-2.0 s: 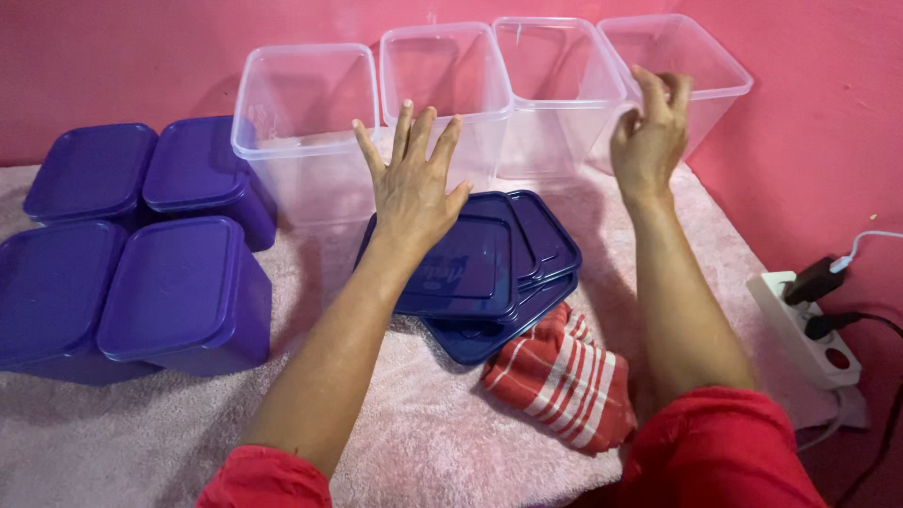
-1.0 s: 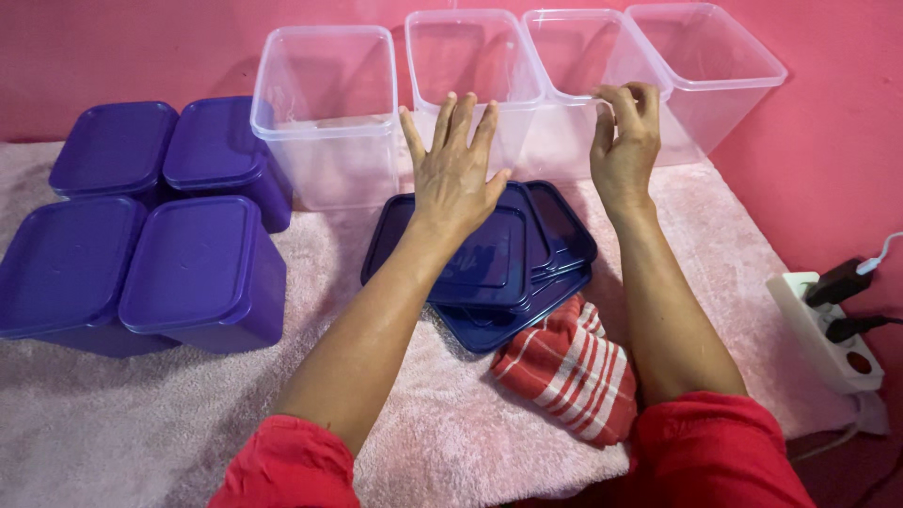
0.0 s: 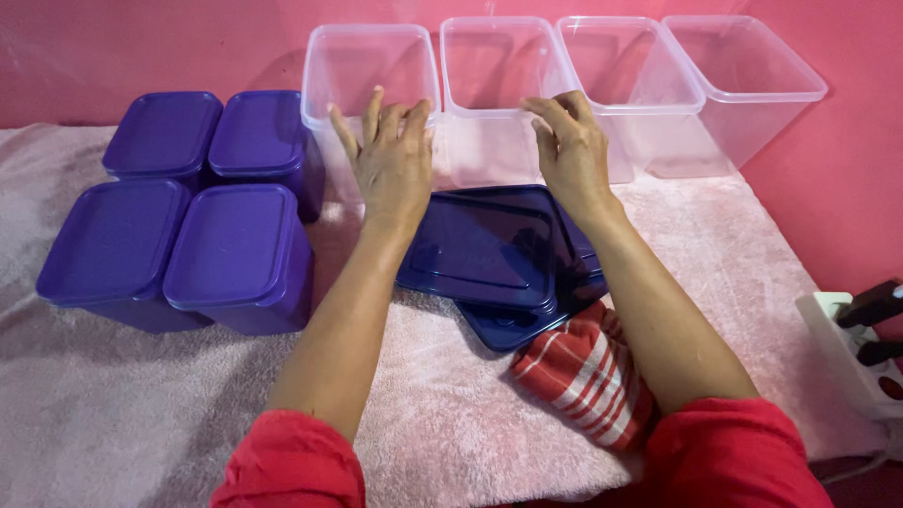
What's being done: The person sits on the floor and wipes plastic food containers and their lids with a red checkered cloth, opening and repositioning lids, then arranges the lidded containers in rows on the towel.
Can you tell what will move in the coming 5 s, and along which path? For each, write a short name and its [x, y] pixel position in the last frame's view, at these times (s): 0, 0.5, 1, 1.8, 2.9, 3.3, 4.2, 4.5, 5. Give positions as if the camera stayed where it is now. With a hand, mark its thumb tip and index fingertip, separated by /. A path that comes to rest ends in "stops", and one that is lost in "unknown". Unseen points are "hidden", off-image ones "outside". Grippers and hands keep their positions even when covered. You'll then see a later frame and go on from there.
clear plastic container: [374, 110] [368, 130] [368, 130] [368, 130] [389, 151] [390, 159] [398, 245] [408, 300] [411, 307]
clear plastic container: [501, 102] [455, 144] stops
dark blue lid: [477, 250] [477, 250] [468, 261] [464, 172] [382, 76] [383, 85] [386, 161] [398, 210] [401, 215]
dark blue lid: [543, 209] [543, 209] [543, 209] [543, 209] [543, 209] [568, 241] [571, 289] stops
dark blue lid: [581, 254] [581, 254] [581, 254] [581, 254] [581, 254] [574, 258] [522, 325] stops
dark blue lid: [511, 323] [511, 323] [511, 323] [511, 323] [511, 323] [492, 298] [523, 330] stops
left hand: [432, 137]/[426, 107] [434, 199]/[425, 155] [382, 268]/[373, 237] [410, 251]/[391, 208] [322, 97]/[310, 79] [323, 111]/[311, 101] [324, 199]/[296, 166] [324, 258]/[301, 214] [330, 155]/[295, 137]
right hand: [540, 123]/[531, 103] [554, 176]/[542, 156] [533, 257]/[533, 228] [549, 200]/[543, 182] [402, 243]/[393, 234] [470, 259]/[462, 236] [498, 203]/[488, 218] [486, 230]/[490, 255] [515, 167]/[506, 208]

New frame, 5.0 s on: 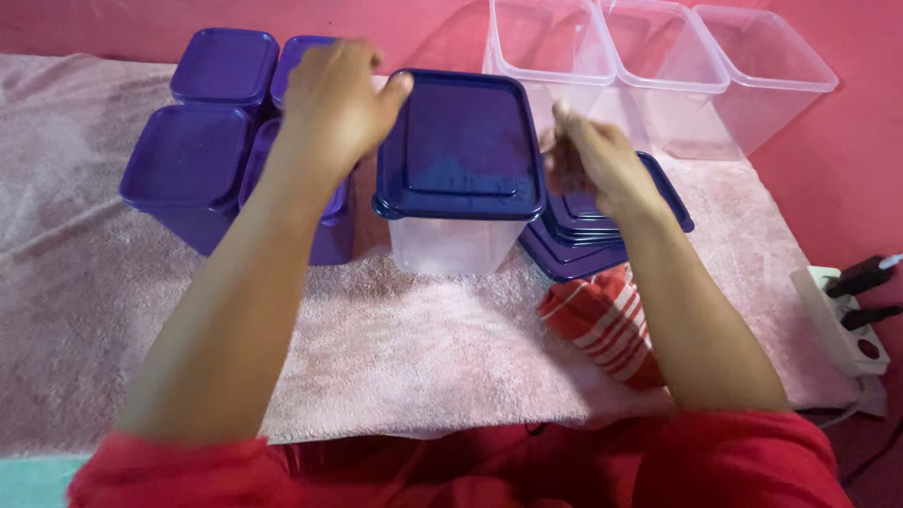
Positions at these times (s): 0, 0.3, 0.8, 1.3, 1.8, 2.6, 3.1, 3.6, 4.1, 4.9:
clear plastic container: [456, 233] [455, 237] [461, 248] [458, 244] [451, 258] [464, 250] [452, 254] [451, 247] [417, 111] [414, 90]
dark blue lid: [459, 144] [462, 146] [468, 155] [463, 154] [455, 157] [455, 156] [454, 156] [446, 149] [423, 34] [423, 32]
left hand: [406, 80]/[374, 63] [412, 67]/[387, 64] [415, 77]/[401, 85] [422, 71]/[393, 62] [456, 255]/[445, 178] [451, 248]/[442, 180] [454, 246]/[441, 179] [452, 238]/[433, 174] [477, 205]/[468, 147] [466, 209]/[453, 158]
right hand: [564, 107]/[550, 147] [529, 76]/[512, 97] [527, 88]/[528, 104] [544, 84]/[537, 93] [487, 248]/[486, 197] [457, 147]/[461, 103] [432, 152]/[419, 111] [486, 239]/[481, 207] [464, 111]/[457, 81] [488, 110]/[476, 84]

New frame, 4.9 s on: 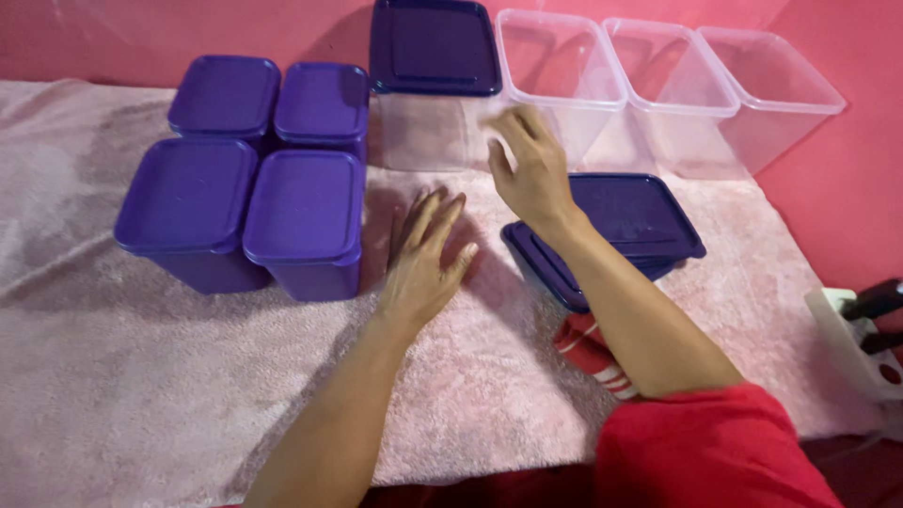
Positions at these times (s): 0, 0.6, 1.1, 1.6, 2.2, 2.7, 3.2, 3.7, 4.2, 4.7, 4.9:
clear plastic container: [557, 85] [557, 85] [552, 92] [560, 176] [503, 238] [504, 241] [498, 259] [490, 302] [493, 314] [489, 281] [489, 279]
dark blue lid: [631, 214] [657, 225] [698, 235] [698, 235] [698, 235] [665, 226] [623, 175] [502, 206] [504, 222] [497, 190] [498, 189]
dark blue lid: [550, 265] [648, 276] [607, 307] stops
left hand: [474, 249]/[460, 196] [474, 270]/[463, 222] [472, 258]/[460, 212] [463, 241]/[443, 196] [449, 264]/[423, 203] [442, 258]/[424, 203] [420, 243]/[411, 200] [417, 240]/[411, 200] [441, 260]/[429, 215] [422, 114]/[412, 131] [421, 117]/[414, 132]
right hand: [496, 144]/[484, 119] [542, 236]/[541, 207] [565, 120]/[568, 94] [581, 217]/[585, 200] [625, 232]/[624, 224] [615, 251]/[629, 241] [639, 295]/[658, 283] [573, 291]/[573, 272] [581, 285]/[574, 262] [552, 112]/[542, 130] [546, 116]/[538, 130]

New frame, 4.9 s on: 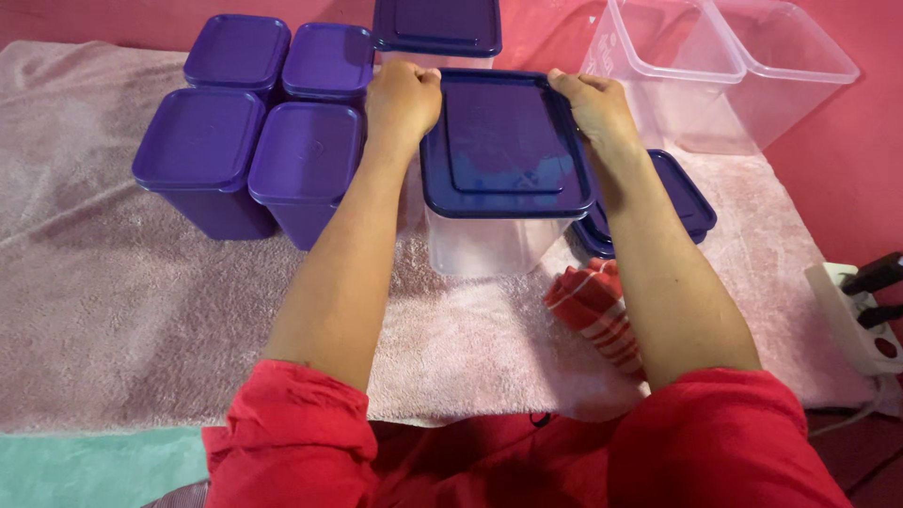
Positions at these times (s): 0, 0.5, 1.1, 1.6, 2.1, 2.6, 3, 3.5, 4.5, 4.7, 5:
clear plastic container: [494, 234] [492, 236] [494, 242] [499, 236] [506, 237] [504, 236] [499, 242] [566, 122] [542, 79] [543, 82] [552, 89]
clear plastic container: [667, 68] [667, 68] [667, 68] [667, 68] [667, 68] [667, 68] [667, 68] [667, 68] [667, 68] [667, 68] [673, 9]
dark blue lid: [505, 143] [501, 144] [506, 149] [510, 144] [505, 137] [500, 134] [498, 142] [605, 35] [564, 6] [566, 8] [564, 30]
left hand: [433, 69]/[427, 86] [433, 76]/[426, 85] [450, 64]/[431, 56] [496, 250]/[496, 181] [493, 238]/[494, 182] [495, 231]/[492, 177] [491, 231]/[484, 177] [528, 182]/[485, 104] [527, 214]/[517, 156] stops
right hand: [556, 70]/[547, 85] [560, 100]/[560, 88] [569, 162]/[577, 118] [513, 239]/[515, 204] [525, 205]/[521, 179] [501, 151]/[506, 111] [523, 242]/[525, 203] [626, 133]/[637, 105] [586, 74]/[581, 46] [605, 89]/[593, 41] [645, 78]/[654, 21]

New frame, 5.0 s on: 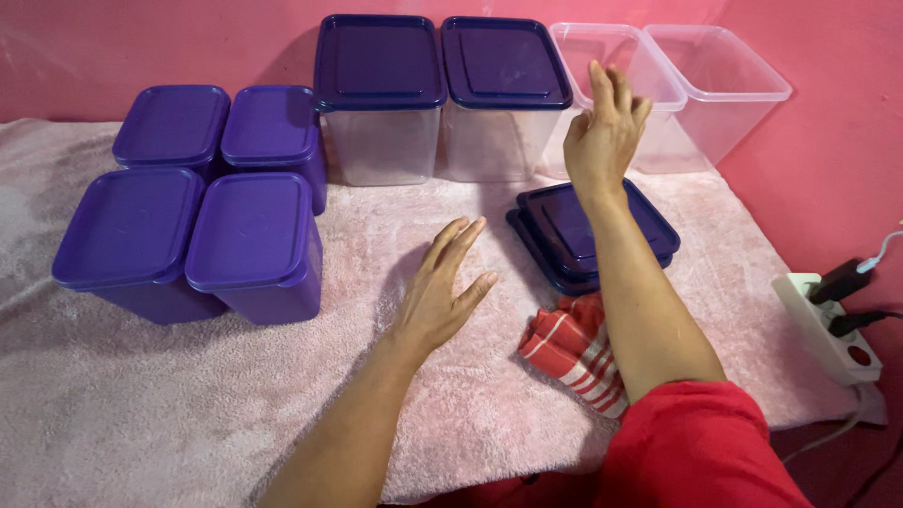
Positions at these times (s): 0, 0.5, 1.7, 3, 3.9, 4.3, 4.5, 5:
clear plastic container: [610, 85] [651, 78] [461, 387] [462, 357] [443, 507] [443, 507] [443, 507] [462, 438]
dark blue lid: [600, 226] [600, 226] [600, 226] [614, 204] [472, 293] [490, 253] [487, 262] [471, 278]
left hand: [497, 278]/[478, 219] [496, 278]/[479, 221] [419, 290]/[352, 220] [419, 287]/[346, 204] [372, 233]/[336, 193] [365, 255]/[352, 220] [363, 283]/[348, 252] [367, 307]/[346, 276]
right hand: [593, 122]/[594, 70] [593, 120]/[598, 92] [476, 345]/[473, 315] [656, 264]/[659, 254] [615, 309]/[615, 301] [621, 213]/[611, 191] [593, 206]/[580, 183] [561, 228]/[556, 199]

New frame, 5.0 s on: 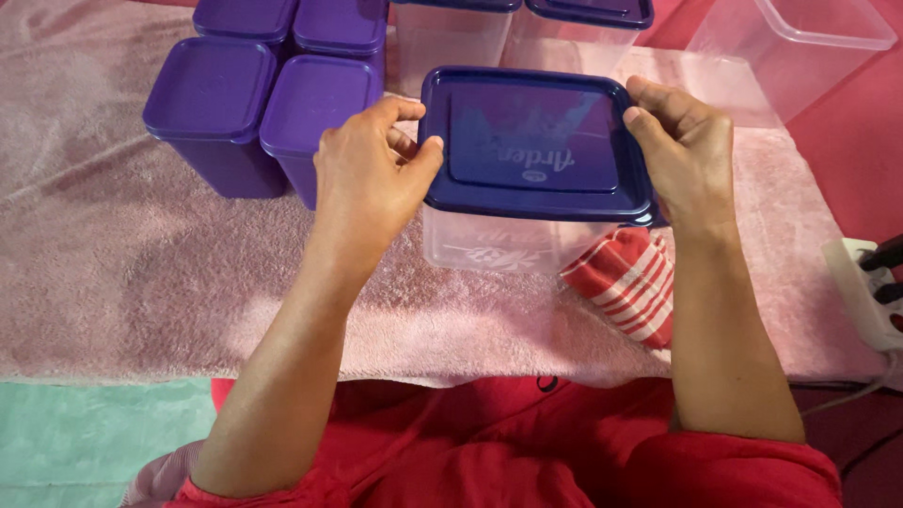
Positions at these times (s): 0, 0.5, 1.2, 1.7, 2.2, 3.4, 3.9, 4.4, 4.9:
clear plastic container: [515, 237] [519, 235] [516, 224] [534, 231] [511, 225] [510, 229] [534, 197] [720, 63] [693, 41]
dark blue lid: [533, 143] [537, 142] [541, 134] [537, 136] [537, 134] [528, 140] [564, 107] outside outside
left hand: [436, 141]/[421, 111] [444, 63]/[417, 45] [491, 63]/[470, 21] [495, 223]/[504, 174] [496, 161]/[491, 131] [473, 101]/[472, 67] [444, 92]/[442, 48] [520, 95]/[528, 68] [550, 133]/[557, 122]
right hand: [631, 111]/[632, 83] [635, 93]/[628, 80] [680, 86]/[659, 72] [583, 218]/[587, 188] [614, 125]/[610, 87] [642, 98]/[615, 88] [611, 210]/[655, 163] [751, 101]/[822, 102] [694, 37]/[748, 13]

